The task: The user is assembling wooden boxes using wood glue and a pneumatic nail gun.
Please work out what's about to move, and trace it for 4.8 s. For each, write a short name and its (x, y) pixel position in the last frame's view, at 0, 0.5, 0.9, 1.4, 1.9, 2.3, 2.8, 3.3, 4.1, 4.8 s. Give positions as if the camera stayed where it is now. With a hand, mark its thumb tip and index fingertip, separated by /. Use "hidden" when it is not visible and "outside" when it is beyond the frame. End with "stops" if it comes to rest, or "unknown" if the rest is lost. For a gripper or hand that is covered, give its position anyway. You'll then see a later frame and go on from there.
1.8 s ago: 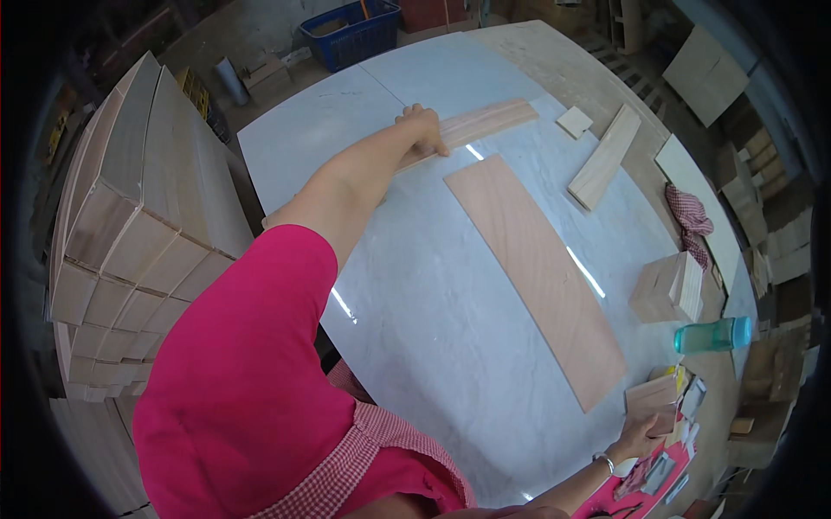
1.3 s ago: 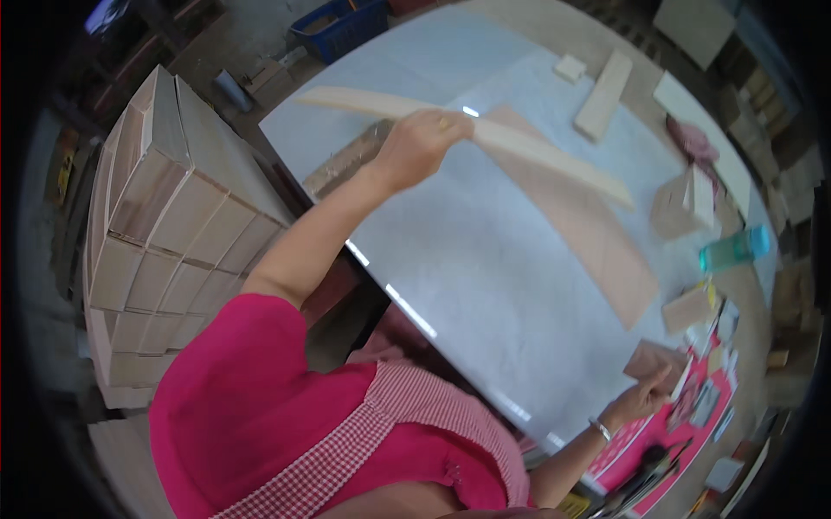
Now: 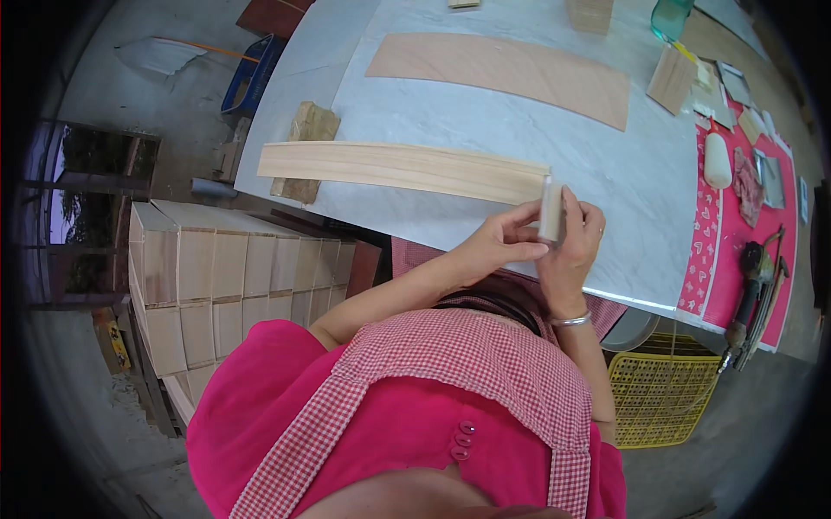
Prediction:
long pale wooden plank: (405, 166) (405, 165) (414, 167) (421, 164) (419, 165) (422, 165) (427, 166) (422, 166) (426, 164) (369, 173)
small wooden end panel: (552, 210) (587, 214) (556, 192) (554, 193) (553, 195) (558, 194) (560, 195) (562, 207) (559, 210) (546, 219)
pneumatic nail gun: (750, 285) (750, 285) (750, 285) (750, 285) (750, 285) (750, 285) (750, 285) (750, 285) (752, 274) (774, 271)
left hand: (538, 236)/(550, 206) (529, 213)/(539, 158) (537, 221)/(554, 155) (538, 221)/(557, 158) (537, 222)/(554, 158) (536, 220)/(552, 157) (539, 221)/(556, 158) (535, 224)/(550, 157) (543, 217)/(560, 157) (570, 224)/(572, 165)
right hand: (547, 222)/(565, 193) (575, 212)/(588, 196) (542, 204)/(565, 171) (535, 204)/(562, 172) (534, 204)/(562, 173) (532, 244)/(567, 212) (528, 252)/(558, 218) (529, 259)/(576, 193) (742, 288)/(745, 284) (760, 277)/(772, 269)

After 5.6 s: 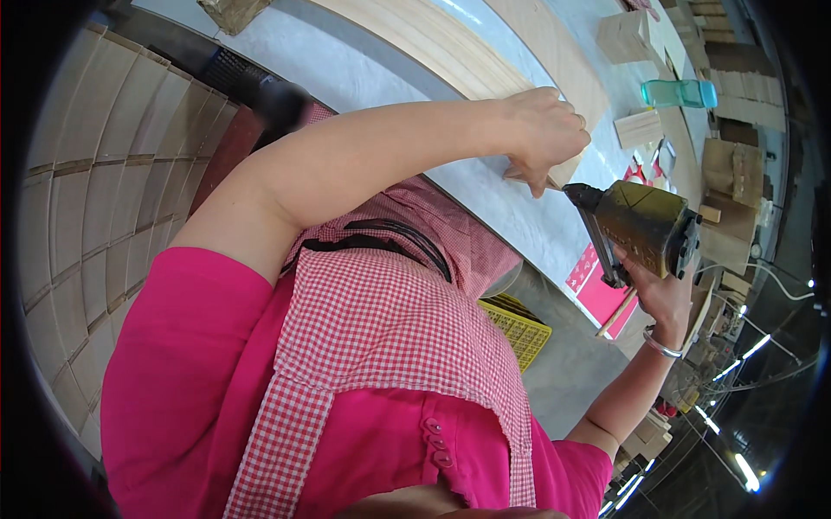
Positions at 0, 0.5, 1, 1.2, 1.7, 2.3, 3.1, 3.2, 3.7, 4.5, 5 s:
long pale wooden plank: (435, 42) (438, 46) (415, 42) (413, 42) (413, 45) outside (436, 94) (439, 96) (440, 87) (518, 112) (525, 114)
small wooden end panel: (638, 128) (638, 128) (638, 128) (638, 128) (638, 128) (638, 128) (626, 131) (627, 134) (578, 257) (554, 194) (553, 195)
pneumatic nail gun: (636, 227) (639, 222) (655, 193) (655, 186) (659, 185) (624, 276) (628, 285) stops
left hand: (531, 185)/(558, 146) (532, 186)/(559, 147) (534, 188)/(553, 144) (534, 188)/(553, 144) (537, 191)/(551, 141) (632, 2)/outside (366, 42)/(371, 47) (380, 79)/(386, 87) (536, 218)/(567, 183) (560, 221)/(598, 188) (563, 225)/(600, 193)
right hand: (620, 253)/(643, 223) (619, 255)/(647, 220) (636, 221)/(654, 198) (638, 213)/(655, 188) (637, 205)/(645, 203) (602, 286)/(620, 277) (621, 138)/(631, 149) (615, 141)/(623, 150) (550, 246)/(559, 245) (526, 200)/(571, 187) (523, 199)/(568, 186)

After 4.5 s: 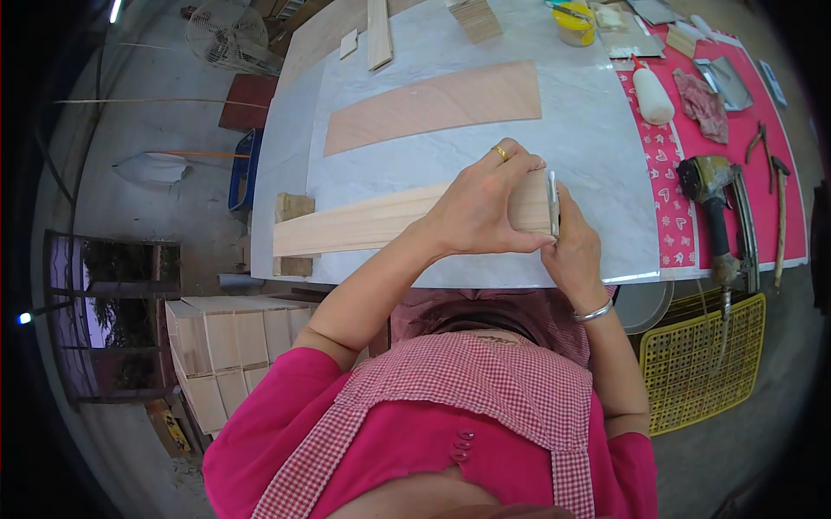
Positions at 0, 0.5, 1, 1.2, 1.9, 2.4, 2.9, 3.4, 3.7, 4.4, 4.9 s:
long pale wooden plank: (405, 217) (410, 212) (411, 211) (411, 210) (415, 211) (417, 212) (417, 209) (418, 195) (420, 192) (416, 196) (415, 200)
small wooden end panel: (553, 205) (557, 205) (557, 207) (557, 207) (559, 208) (562, 209) (539, 227) (515, 245) (510, 248) (509, 249) hidden
pneumatic nail gun: (717, 205) (717, 205) (717, 205) (717, 205) (717, 205) (717, 205) (716, 190) (712, 184) (681, 207) (673, 188) (660, 131)
left hand: (540, 238)/(541, 170) (547, 239)/(551, 170) (544, 240)/(548, 171) (546, 240)/(547, 172) (547, 238)/(547, 171) (554, 236)/(550, 171) (563, 231)/(559, 168) (573, 230)/(562, 170) (572, 236)/(563, 175) (573, 234)/(558, 177) (570, 241)/(543, 186)

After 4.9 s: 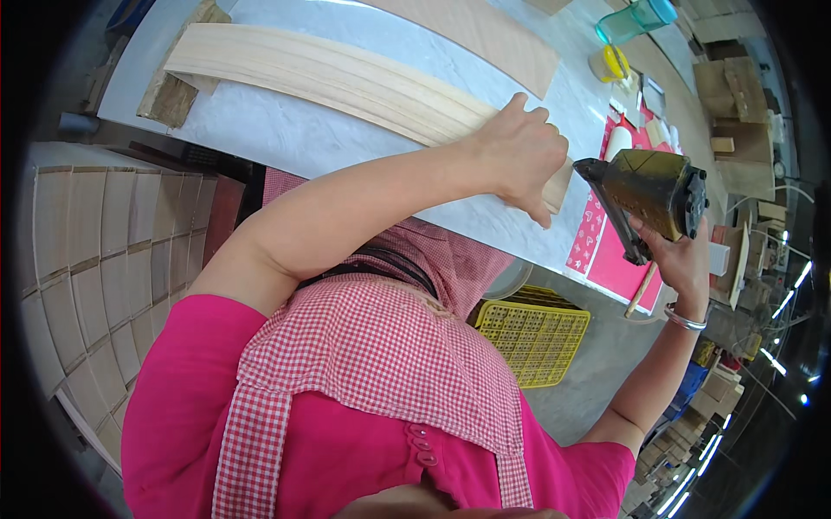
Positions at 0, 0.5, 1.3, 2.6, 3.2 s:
long pale wooden plank: (370, 86) (369, 88) (377, 136) (390, 119) (388, 123)
small wooden end panel: (197, 82) (199, 80) (214, 59) (283, 65) (288, 69)
small wooden end panel: hidden hidden (575, 179) (587, 210) (576, 208)
pneumatic nail gun: (647, 195) (645, 191) (627, 232) (585, 292) (585, 292)
white glue bottle with red nozzle: (619, 140) (619, 140) (619, 140) (389, 78) (299, 63)
left hand: (536, 218)/(533, 160) (538, 222)/(533, 162) (439, 189)/(460, 173) (433, 158)/(430, 109) (416, 156)/(411, 105)
right hand: (640, 223)/(654, 199) (631, 222)/(653, 190) (615, 252)/(635, 240) (404, 90)/(451, 47) (302, 70)/(339, 24)

